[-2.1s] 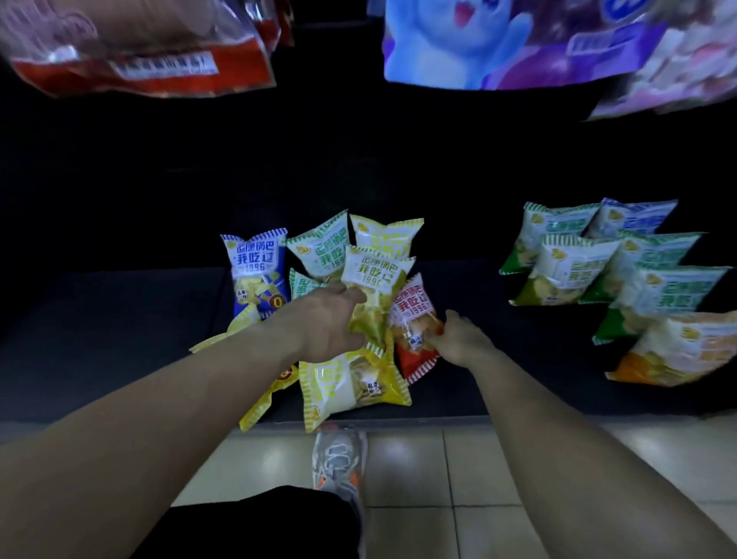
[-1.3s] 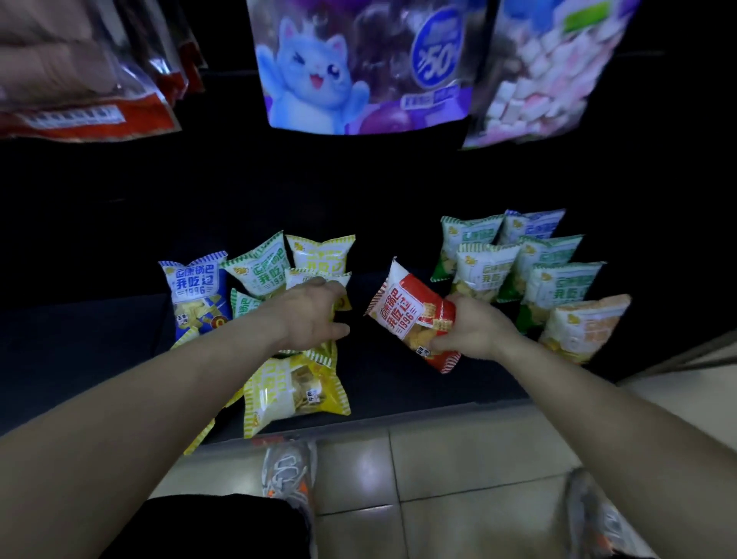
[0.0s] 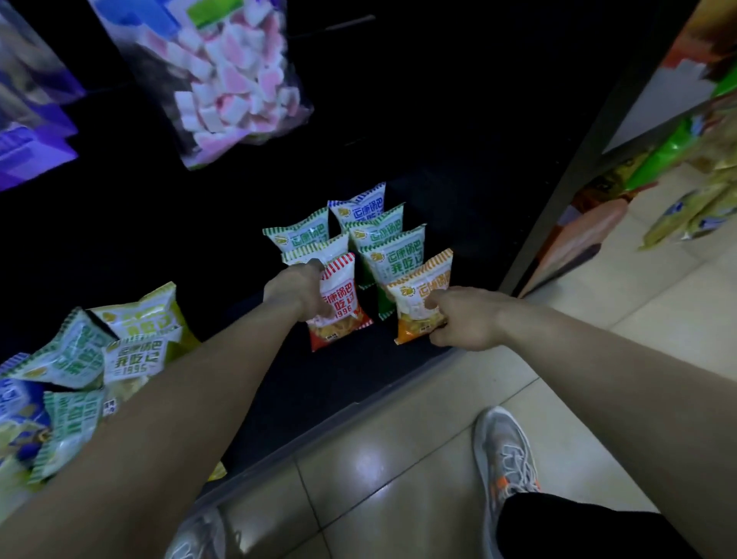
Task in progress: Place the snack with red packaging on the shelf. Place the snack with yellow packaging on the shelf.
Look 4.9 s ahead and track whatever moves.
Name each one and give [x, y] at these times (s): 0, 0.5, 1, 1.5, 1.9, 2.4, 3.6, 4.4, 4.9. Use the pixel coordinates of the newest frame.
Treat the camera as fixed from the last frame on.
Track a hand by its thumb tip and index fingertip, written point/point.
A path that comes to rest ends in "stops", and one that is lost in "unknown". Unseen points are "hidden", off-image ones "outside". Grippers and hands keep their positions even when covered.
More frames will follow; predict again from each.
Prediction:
olive-yellow snack bag: [136, 367] [136, 367] [136, 367] [136, 367] [136, 367] [136, 383] [331, 346] [368, 337] [370, 342]
left hand: [334, 314]/[317, 270] [347, 307]/[329, 266] [298, 293]/[279, 258] [42, 478]/[16, 421] [23, 490]/[8, 431] [43, 458]/[35, 409] [309, 391]/[286, 324] [368, 345]/[343, 301] [354, 339]/[329, 291]
right hand: [427, 336]/[425, 302] [404, 342]/[403, 312] [375, 327]/[380, 300] [228, 409]/[233, 353] [123, 428]/[163, 381] [115, 407]/[169, 373] [353, 399]/[355, 299] [438, 330]/[436, 297] [397, 340]/[394, 304]

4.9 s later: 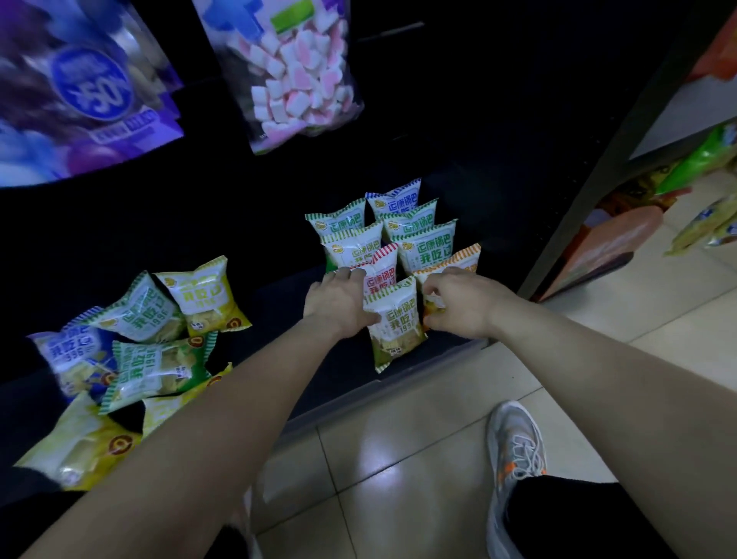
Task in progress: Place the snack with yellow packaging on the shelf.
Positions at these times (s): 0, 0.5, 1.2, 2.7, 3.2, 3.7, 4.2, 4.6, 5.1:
yellow snack bag: [179, 403] [179, 403] [186, 428] [261, 299] [282, 264] [283, 256] [289, 255] [276, 250] [276, 250]
left hand: [382, 317]/[361, 273] [159, 407]/[144, 361] [107, 416]/[105, 382] [258, 321]/[228, 273] [286, 276]/[260, 239] [282, 267]/[260, 236] [289, 262]/[261, 235] [232, 276]/[216, 250] [117, 351]/[98, 323]
right hand: [422, 318]/[421, 287] [270, 373]/[275, 334] [207, 429]/[198, 370] [327, 315]/[337, 255] [350, 262]/[357, 235] [348, 263]/[354, 245] [339, 272]/[341, 253] [295, 284]/[298, 255] [216, 334]/[235, 302]

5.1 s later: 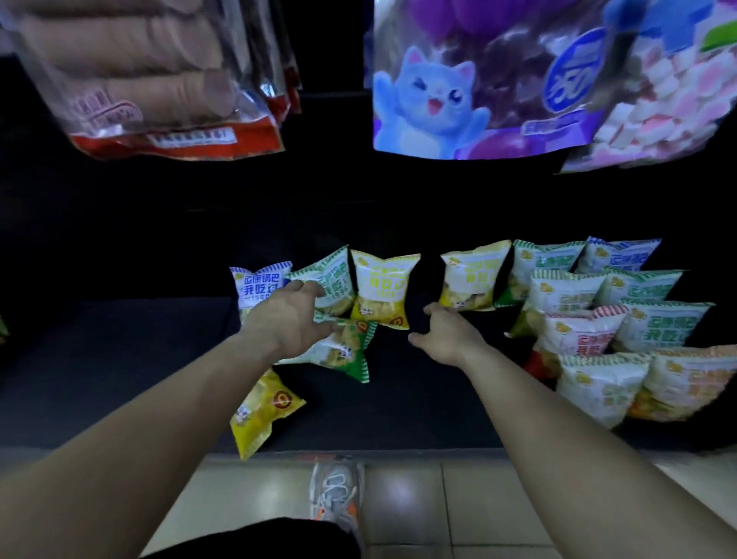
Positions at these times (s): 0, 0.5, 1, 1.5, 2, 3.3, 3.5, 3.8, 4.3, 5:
yellow snack bag: [382, 288] [380, 283] [417, 271] [570, 373] [564, 356] [493, 311] [493, 312] [489, 302] stops
green snack bag: [336, 347] [336, 347] [336, 347] [336, 347] [336, 347] [336, 347] [336, 347] [336, 347] [336, 347] [319, 341]
left hand: [337, 321]/[321, 286] [345, 303]/[330, 278] [364, 290]/[346, 258] [521, 379]/[490, 287] [564, 370]/[535, 296] [491, 312]/[484, 275] [493, 311]/[483, 274] [488, 308]/[475, 265] [317, 365]/[311, 314] [273, 362]/[266, 326]
right hand: [409, 334]/[427, 307] [373, 298]/[401, 282] [412, 297]/[446, 250] [576, 422]/[585, 315] [607, 382]/[620, 304] [579, 373]/[587, 330] [579, 374]/[586, 333] [577, 364]/[585, 321] [452, 378]/[460, 324] [332, 346]/[338, 319]

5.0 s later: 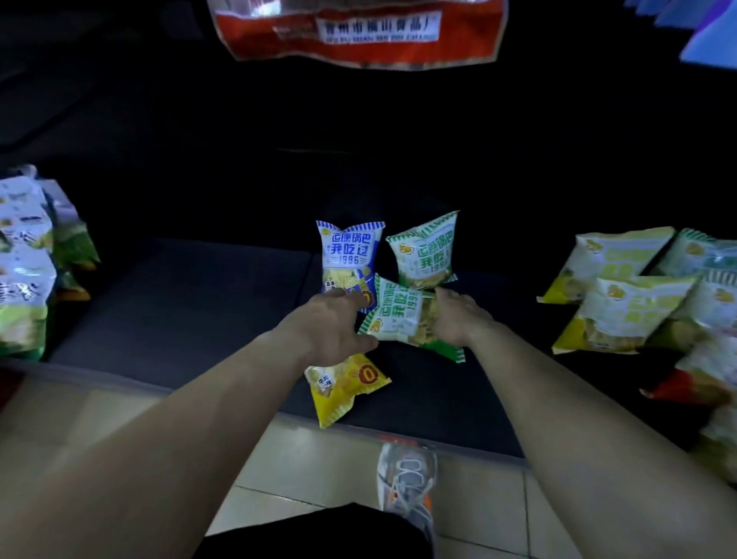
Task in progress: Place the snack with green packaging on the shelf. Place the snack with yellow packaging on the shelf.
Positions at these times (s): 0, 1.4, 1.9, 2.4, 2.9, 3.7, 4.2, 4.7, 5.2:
green snack bag: [411, 317] outside [652, 373] [650, 365] [643, 356] stops
yellow snack bag: [342, 383] [342, 383] [342, 383] [342, 383] [342, 383] [342, 383] [314, 365] [470, 387] outside
left hand: [376, 338]/[365, 294] outside [659, 389]/[663, 320] [660, 377]/[664, 315] [677, 373]/[658, 294] [274, 424]/[261, 358] [275, 399]/[264, 351] [397, 412]/[371, 316] outside/[697, 379]
right hand: [429, 326]/[434, 295] outside outside outside outside [370, 398]/[395, 352] [311, 390]/[349, 358] [493, 448]/[503, 353] outside

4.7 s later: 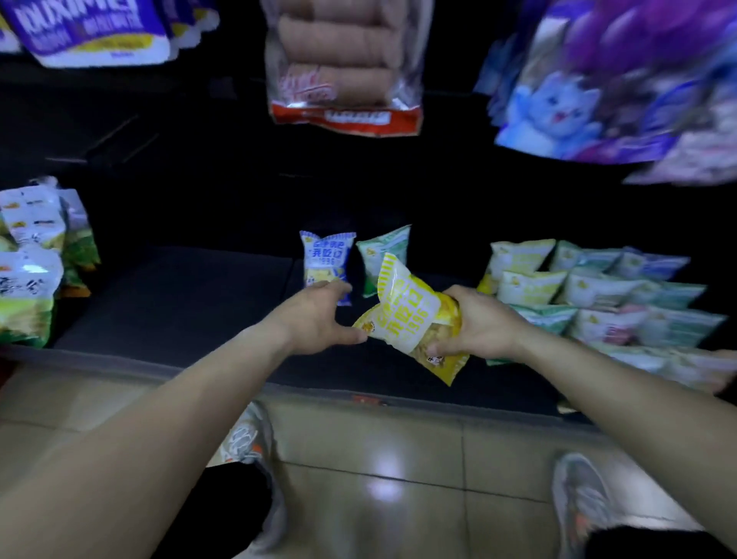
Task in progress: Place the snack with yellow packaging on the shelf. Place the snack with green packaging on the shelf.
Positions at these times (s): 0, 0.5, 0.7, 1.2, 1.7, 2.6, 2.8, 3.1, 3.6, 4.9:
yellow snack bag: [412, 319] [565, 351] [559, 361] [551, 372] [555, 374] [543, 369] stops
green snack bag: [383, 255] [383, 255] [383, 255] [383, 255] [383, 255] [383, 255] [383, 255] [383, 255] [384, 263] [477, 281]
left hand: [368, 338]/[350, 285] [561, 371]/[529, 305] [546, 372]/[543, 314] [539, 379]/[543, 338] [547, 380]/[550, 337] [370, 308]/[355, 267] [352, 296]/[337, 263] [361, 287]/[348, 260] [359, 295]/[348, 270] [478, 288]/[468, 241]
right hand: [425, 354]/[435, 307] [588, 368]/[596, 303] [665, 373]/[668, 341] [682, 400]/[682, 368] [671, 396]/[671, 364] [463, 328]/[469, 289] [420, 310]/[430, 278] [393, 273]/[415, 255] [377, 274]/[397, 253] [558, 293]/[570, 259]

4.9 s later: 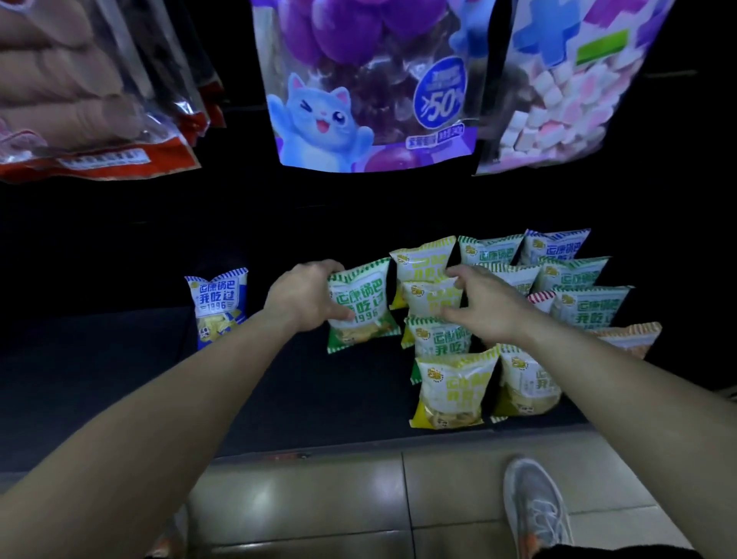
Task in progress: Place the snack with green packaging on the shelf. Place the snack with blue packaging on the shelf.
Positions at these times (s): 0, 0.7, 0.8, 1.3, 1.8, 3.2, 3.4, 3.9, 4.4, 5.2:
green snack bag: [360, 305] [365, 283] [367, 282] [363, 282] [360, 283] [354, 275] stops
blue snack bag: [218, 305] [218, 305] [218, 305] [218, 305] [218, 305] [220, 312] [224, 319] [288, 342] [355, 329] [364, 316]
left hand: [355, 316]/[340, 264] [359, 288]/[349, 252] [362, 286]/[353, 250] [352, 286]/[346, 255] [348, 282]/[331, 249] [170, 331]/[163, 315] [156, 331]/[148, 312] [256, 393]/[250, 311] [348, 336]/[330, 288] [352, 319]/[345, 282]
right hand: [436, 307]/[448, 264] [449, 324]/[449, 288] [446, 325]/[446, 287] [439, 328]/[440, 292] [426, 327]/[426, 291] [216, 333]/[243, 322] [235, 343]/[253, 319] [320, 384]/[326, 325] [449, 353]/[456, 303] [433, 347]/[436, 307]

